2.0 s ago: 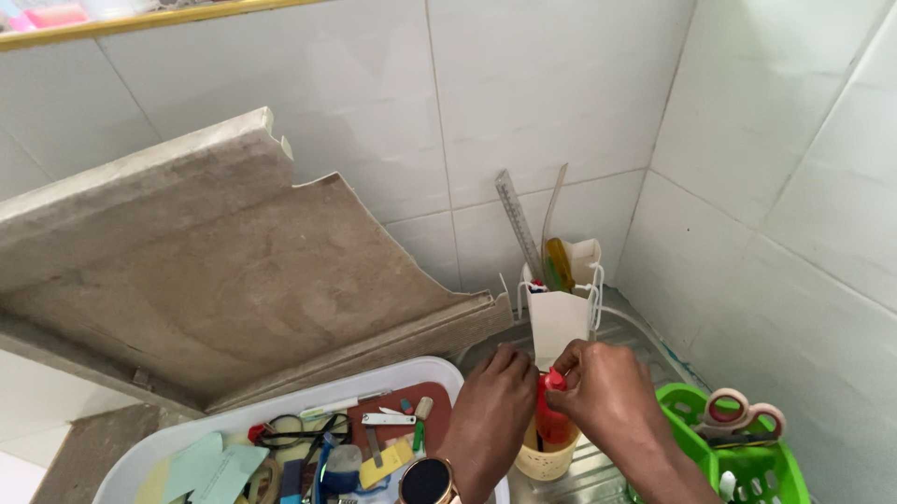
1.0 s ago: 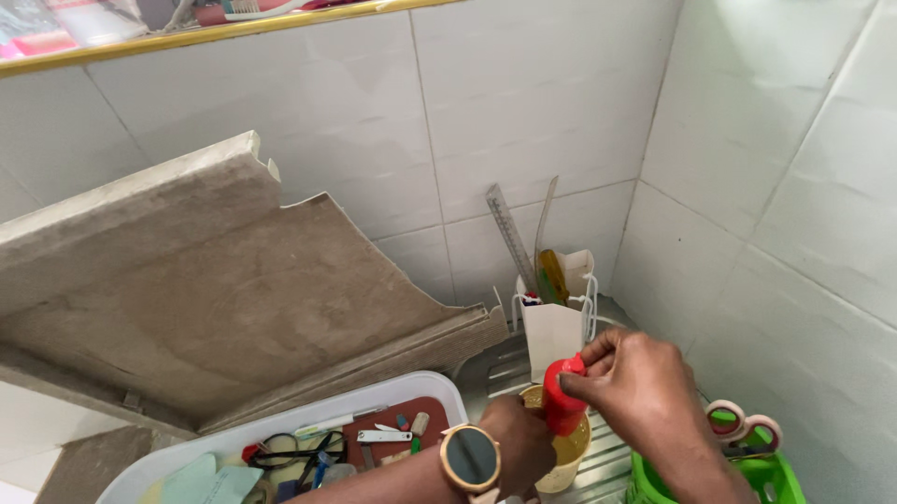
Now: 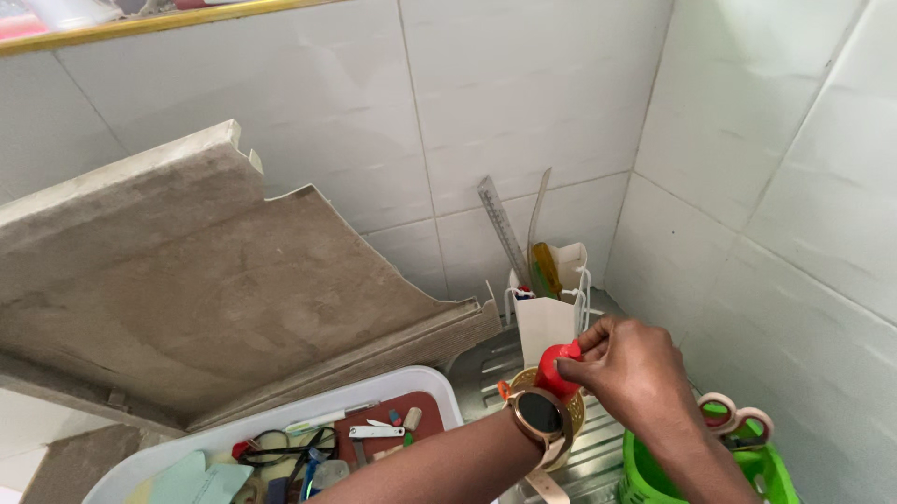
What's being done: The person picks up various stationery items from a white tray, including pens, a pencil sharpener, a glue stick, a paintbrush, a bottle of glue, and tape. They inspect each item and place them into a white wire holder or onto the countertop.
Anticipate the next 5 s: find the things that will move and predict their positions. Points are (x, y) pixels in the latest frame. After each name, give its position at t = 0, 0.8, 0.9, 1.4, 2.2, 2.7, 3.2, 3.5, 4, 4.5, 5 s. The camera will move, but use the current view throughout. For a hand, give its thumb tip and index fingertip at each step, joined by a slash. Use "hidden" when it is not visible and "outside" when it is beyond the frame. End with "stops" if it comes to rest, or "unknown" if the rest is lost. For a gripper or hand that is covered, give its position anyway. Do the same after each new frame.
red glue bottle: (559, 370) (574, 370) (570, 373) (551, 402) (545, 410) stops
left hand: (591, 333)/(604, 337) (593, 401)/(592, 394) (579, 432)/(572, 423) (523, 445)/(525, 436) (508, 433)/(525, 409) (106, 459)/(87, 294) unknown
right hand: (560, 365)/(589, 355) (568, 361)/(596, 351) (566, 366)/(594, 355) (554, 390)/(565, 371) (537, 366)/(539, 330) (296, 275)/(318, 24) unknown

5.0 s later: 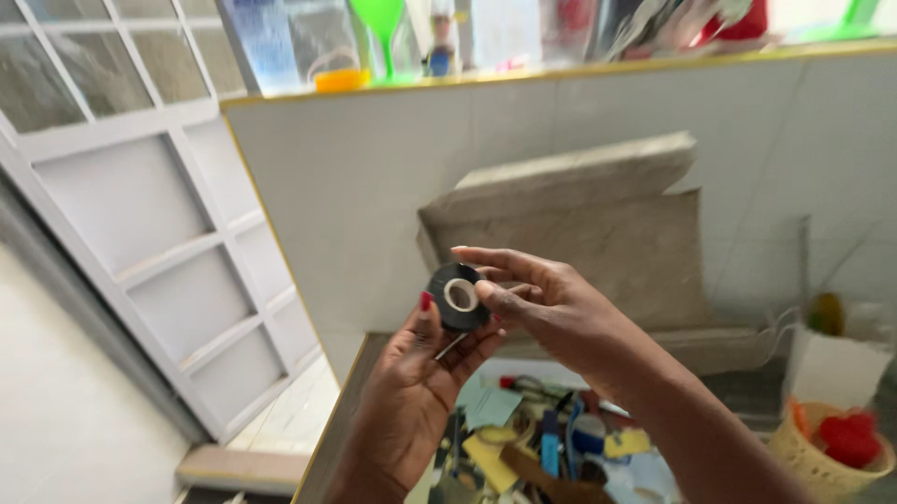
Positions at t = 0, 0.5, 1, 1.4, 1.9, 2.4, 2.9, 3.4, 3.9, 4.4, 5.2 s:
black tape roll: (460, 295) outside hidden hidden hidden hidden hidden outside outside (893, 325) (841, 366)
left hand: (426, 307)/(468, 293) (559, 92)/(539, 77) (884, 65)/outside (542, 132)/(501, 100) (627, 131)/(575, 113) outside/(815, 21) outside outside outside (896, 377)/(882, 349) (869, 386)/(863, 362)
right hand: (480, 290)/(462, 258) (658, 90)/(584, 75) (731, 169)/(654, 200) outside/(689, 132) outside/(752, 101) outside/(826, 136) outside outside outside outside/(894, 321) (851, 370)/(855, 375)

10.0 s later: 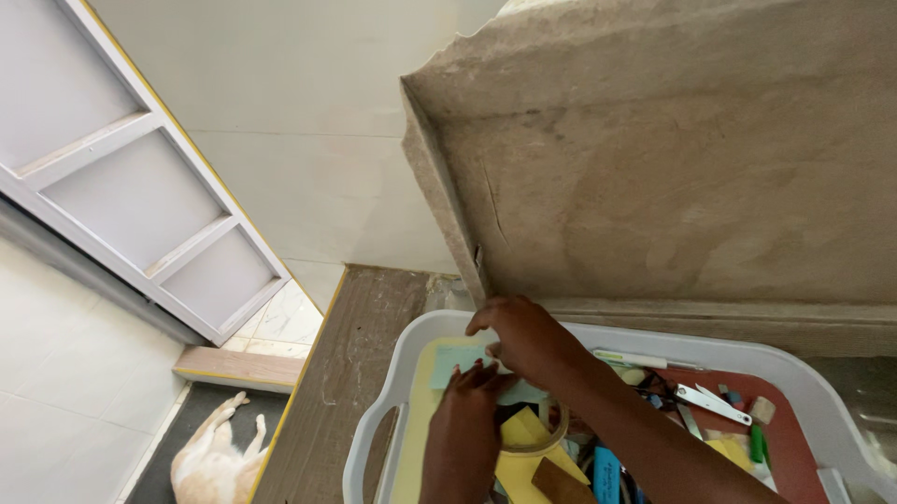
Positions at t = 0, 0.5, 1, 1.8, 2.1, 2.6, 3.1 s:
light blue sticky notes: (469, 368) (452, 354) (425, 365) (422, 356) (424, 357) (425, 353) (433, 347)
beige masking tape roll: (533, 426) (533, 426) (535, 413) (538, 390) (533, 417) (561, 416) (561, 416)
left hand: (495, 412)/(517, 375) (435, 371)/(436, 339) (412, 338)/(344, 312) (390, 333)/(330, 335) (383, 332)/(320, 342) (385, 322)/(329, 338) (384, 327)/(364, 320)
right hand: (490, 361)/(471, 335) (477, 432)/(469, 367) (488, 463)/(468, 395) (552, 443)/(512, 354) (537, 446)/(532, 374) (434, 367)/(447, 343) (539, 267)/(476, 291)

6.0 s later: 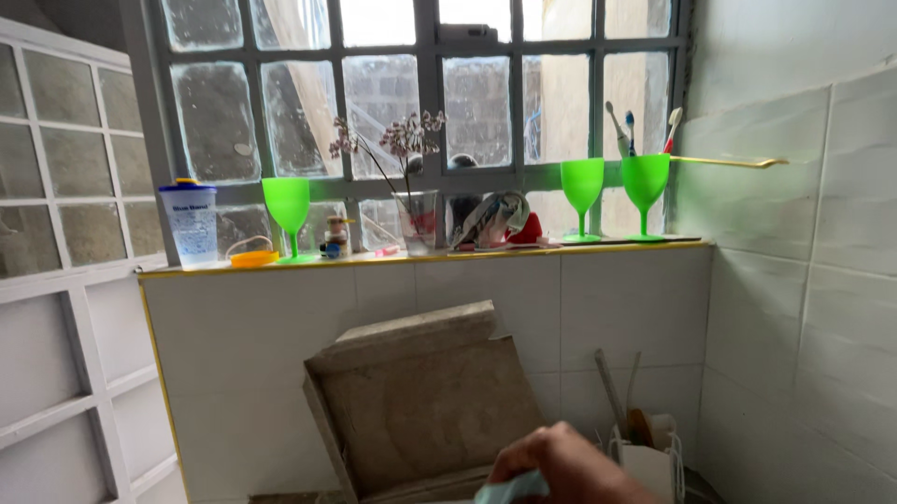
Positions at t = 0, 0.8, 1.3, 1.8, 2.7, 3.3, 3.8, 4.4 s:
light blue sticky notes: (510, 490) outside outside outside outside outside outside outside
left hand: (452, 481)/(461, 470) outside outside outside outside outside outside outside
right hand: (512, 494)/(490, 484) outside/(490, 500) outside/(486, 490) outside outside outside/(504, 491) outside outside/(524, 502)

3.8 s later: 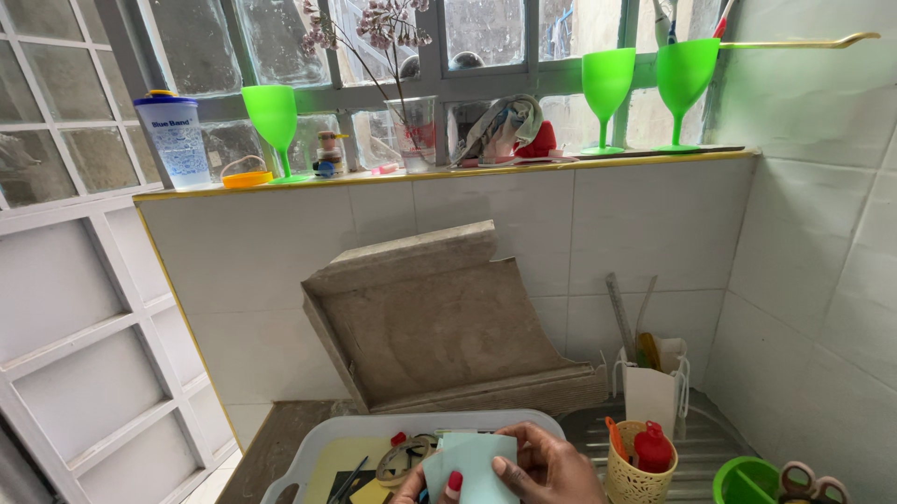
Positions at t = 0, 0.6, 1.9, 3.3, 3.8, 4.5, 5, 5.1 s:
light blue sticky notes: (474, 468) (493, 468) (487, 436) (553, 423) (562, 426) (640, 315) (677, 277) (679, 279)
left hand: (453, 470)/(443, 450) (476, 479)/(468, 430) (507, 433)/(463, 401) (541, 415)/(513, 376) (548, 429)/(544, 410) (631, 320)/(622, 315) (662, 292)/(658, 287) (654, 301)/(650, 300)
right hand: (497, 457)/(500, 438) (521, 439)/(516, 422) (525, 427)/(513, 420) (588, 417)/(594, 434) (603, 411)/(605, 377) (661, 285)/(653, 273) (697, 249)/(690, 244) (703, 248)/(693, 243)

